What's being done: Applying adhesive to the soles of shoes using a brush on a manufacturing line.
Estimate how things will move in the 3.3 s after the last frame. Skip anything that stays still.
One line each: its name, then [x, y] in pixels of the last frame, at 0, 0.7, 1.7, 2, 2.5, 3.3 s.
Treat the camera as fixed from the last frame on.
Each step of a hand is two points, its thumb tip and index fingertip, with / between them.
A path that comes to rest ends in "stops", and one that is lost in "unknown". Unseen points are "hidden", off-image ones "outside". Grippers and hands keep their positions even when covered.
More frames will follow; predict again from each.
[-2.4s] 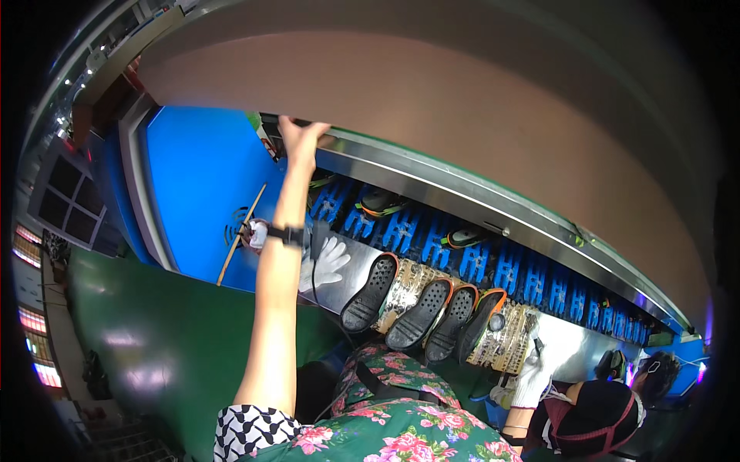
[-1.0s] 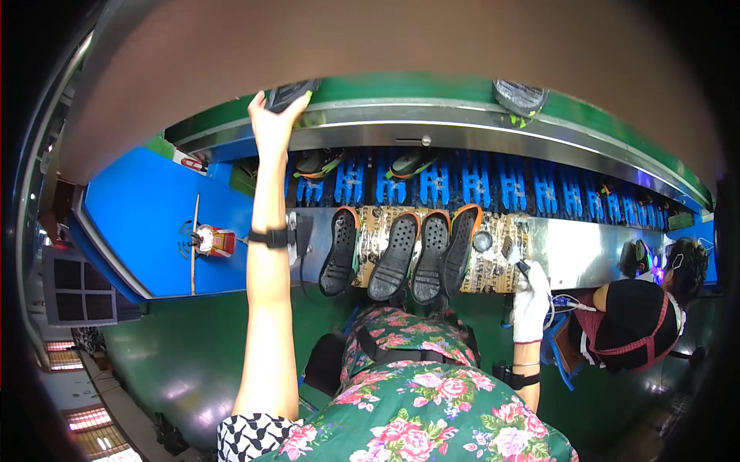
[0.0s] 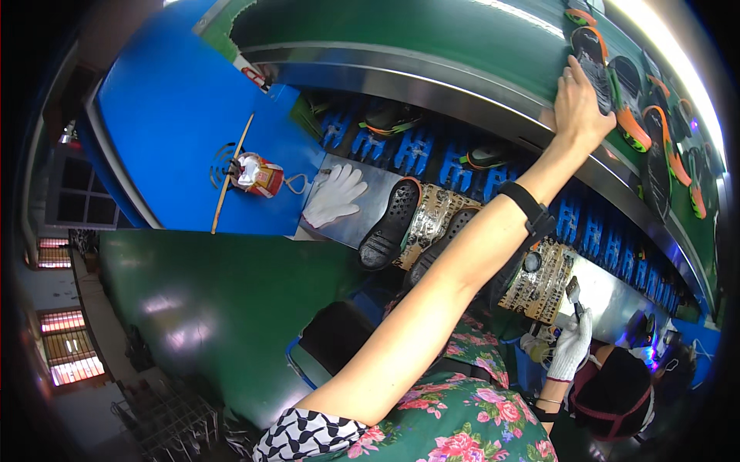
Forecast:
glue brush: [575, 296] [579, 295] [563, 300] [562, 293] [559, 288] [545, 279]
black sole with orange heel: [506, 275] [506, 275] [502, 253] [465, 209] [308, 0] outside
black sole with orange heel: [592, 69] hidden [638, 163] stops
left hand: [608, 114]/[562, 56] [430, 245]/[421, 225] [464, 305]/[463, 266] [417, 291]/[424, 247] [266, 30]/[296, 19] [320, 8]/[314, 11]
right hand: [587, 316]/[586, 306] [586, 315]/[586, 304] [574, 316]/[573, 305] [573, 310]/[571, 299] [570, 306]/[569, 296] [553, 301]/[556, 291]

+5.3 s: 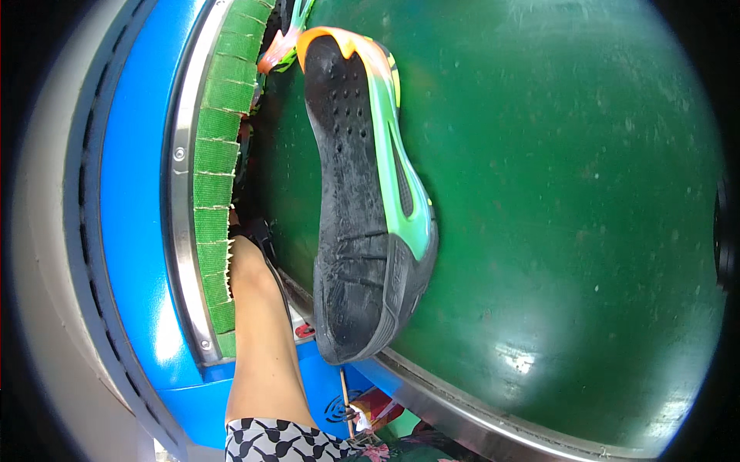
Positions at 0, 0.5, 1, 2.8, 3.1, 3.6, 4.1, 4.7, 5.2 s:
black sole with orange heel: [364, 196] [364, 196] [364, 196] [299, 303] hidden hidden hidden hidden hidden
left hand: [221, 191]/[221, 192] [237, 179]/[242, 181] [222, 194]/[216, 178] [319, 377]/[268, 334] [214, 230]/[218, 227] [133, 147]/[151, 156] [248, 192]/[237, 203] [267, 199]/[237, 207] [316, 203]/[268, 206]

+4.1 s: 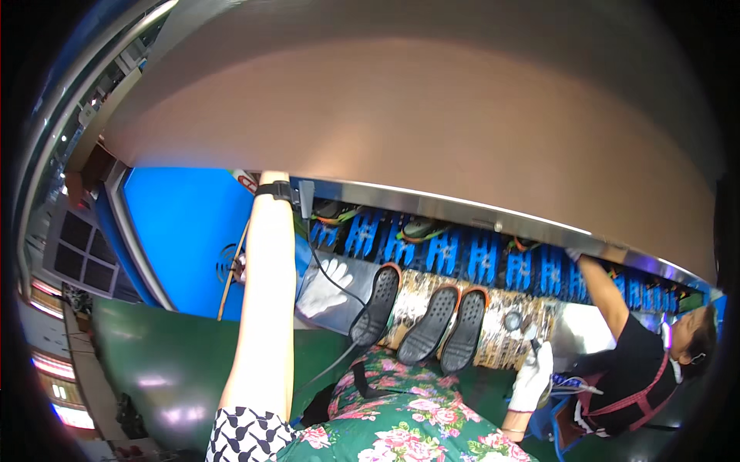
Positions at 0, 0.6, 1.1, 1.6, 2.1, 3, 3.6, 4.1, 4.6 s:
glue brush: [533, 338] [530, 331] [526, 332] [541, 334] [537, 330] [542, 323] [551, 335] [557, 340] [558, 340]
black sole with orange heel: [428, 325] [428, 325] [428, 325] [431, 314] [365, 242] [286, 112] stops
black sole with orange heel: [501, 162] [501, 162] [501, 162] [501, 162] [501, 162] [476, 128] [426, 118] stops
black sole with orange heel: [605, 209] [605, 209] [605, 209] [605, 209] [605, 209] [605, 209] [605, 209] [604, 187] [566, 161]
left hand: [241, 102]/[216, 109] [243, 115]/[215, 110] [277, 126]/[245, 116] [422, 357]/[421, 313] [383, 315]/[330, 247] [487, 157]/[428, 98] [591, 230]/[564, 163] [615, 222]/[589, 147] [579, 196]/[536, 133]
right hand: [547, 350]/[545, 340] [540, 346]/[542, 337] [537, 346]/[538, 338] [554, 348]/[554, 339] [551, 340]/[549, 331] [558, 337]/[556, 327] [564, 348]/[562, 339] [567, 354]/[566, 345] [570, 353]/[569, 344]

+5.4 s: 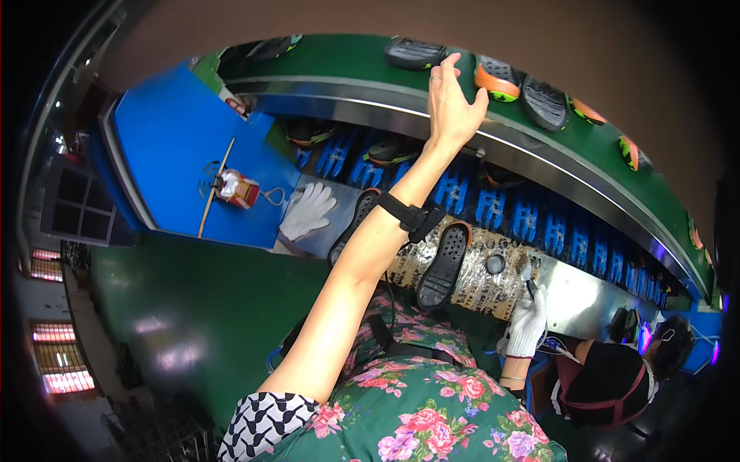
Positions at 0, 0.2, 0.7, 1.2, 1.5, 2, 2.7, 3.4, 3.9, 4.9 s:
glue brush: [528, 278] [529, 276] [530, 275] [538, 294] [539, 301] [536, 299] [525, 318] [537, 305] [531, 292] [536, 284]
black sole with orange heel: [497, 77] [496, 59] [491, 53] [596, 117] [608, 139] [613, 158] [611, 124] [659, 178] [667, 204] [667, 204]
black sole with orange heel: [586, 112] [586, 112] [586, 112] [586, 112] [586, 112] [586, 112] [586, 112] [586, 112] [551, 63] hidden
left hand: [486, 95]/[458, 58] [514, 105]/[491, 74] [517, 92]/[483, 80] [598, 177]/[573, 152] [601, 195]/[589, 174] [613, 184]/[601, 163] [594, 140]/[581, 116] [649, 201]/[646, 171] [569, 101]/[561, 87] [509, 107]/[478, 55]
right hand: [540, 292]/[540, 284] [541, 287]/[540, 279] [543, 288]/[543, 278] [548, 305]/[549, 295] [548, 312]/[548, 301] [545, 315]/[546, 307] [529, 338]/[532, 332] [541, 323]/[544, 317] [539, 308]/[541, 301] [542, 297]/[543, 288]

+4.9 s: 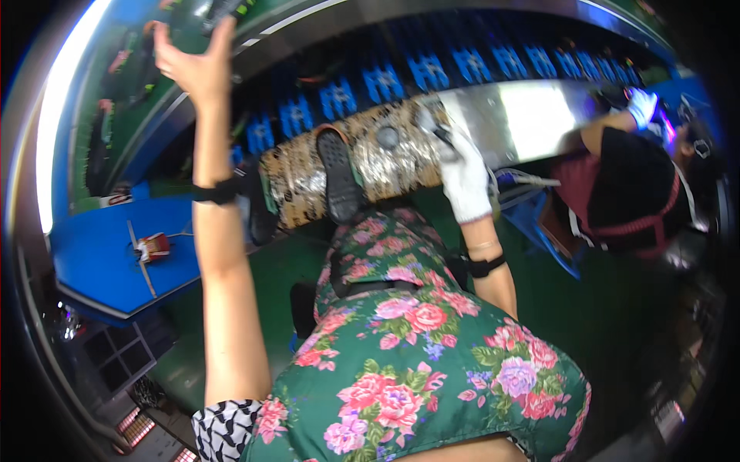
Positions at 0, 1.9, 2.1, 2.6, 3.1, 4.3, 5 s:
glue brush: [434, 127] [398, 142] [387, 139] [389, 156] [402, 148] [404, 145] [413, 135]
left hand: [223, 26]/[164, 33] [253, 291]/[266, 258] [245, 295]/[255, 291] [261, 300]/[281, 293] [308, 306]/[322, 290] [511, 384]/[526, 369] [607, 354]/[598, 349]
right hand: [452, 135]/[448, 125] [416, 159]/[414, 147] [413, 145]/[410, 137] [409, 168]/[408, 159] [424, 152]/[417, 145] [409, 147]/[407, 140] [421, 137]/[414, 132]

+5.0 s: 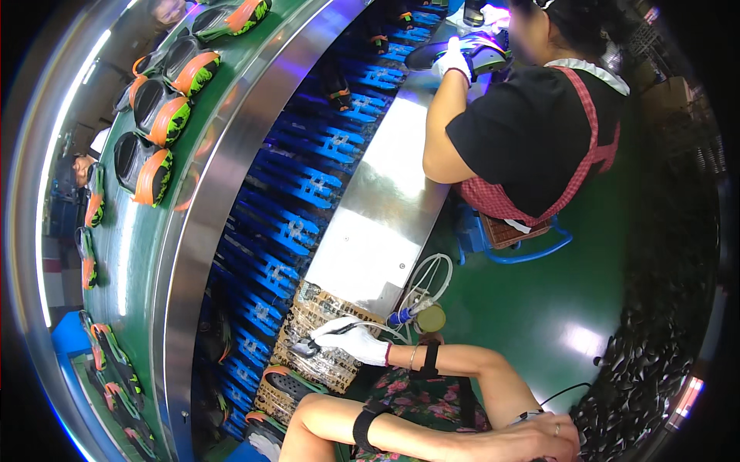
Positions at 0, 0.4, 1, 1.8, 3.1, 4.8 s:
glue brush: [314, 343] [314, 349] [316, 346] [310, 334] [295, 379] [320, 329]
black sole with orange heel: [143, 167] [143, 167] hidden hidden [117, 207] [156, 397]
right hand: [320, 341]/[314, 337] [322, 345]/[316, 343] [327, 337]/[321, 331] [314, 331]/[309, 319] [303, 377]/[300, 372] [325, 326]/[320, 314]

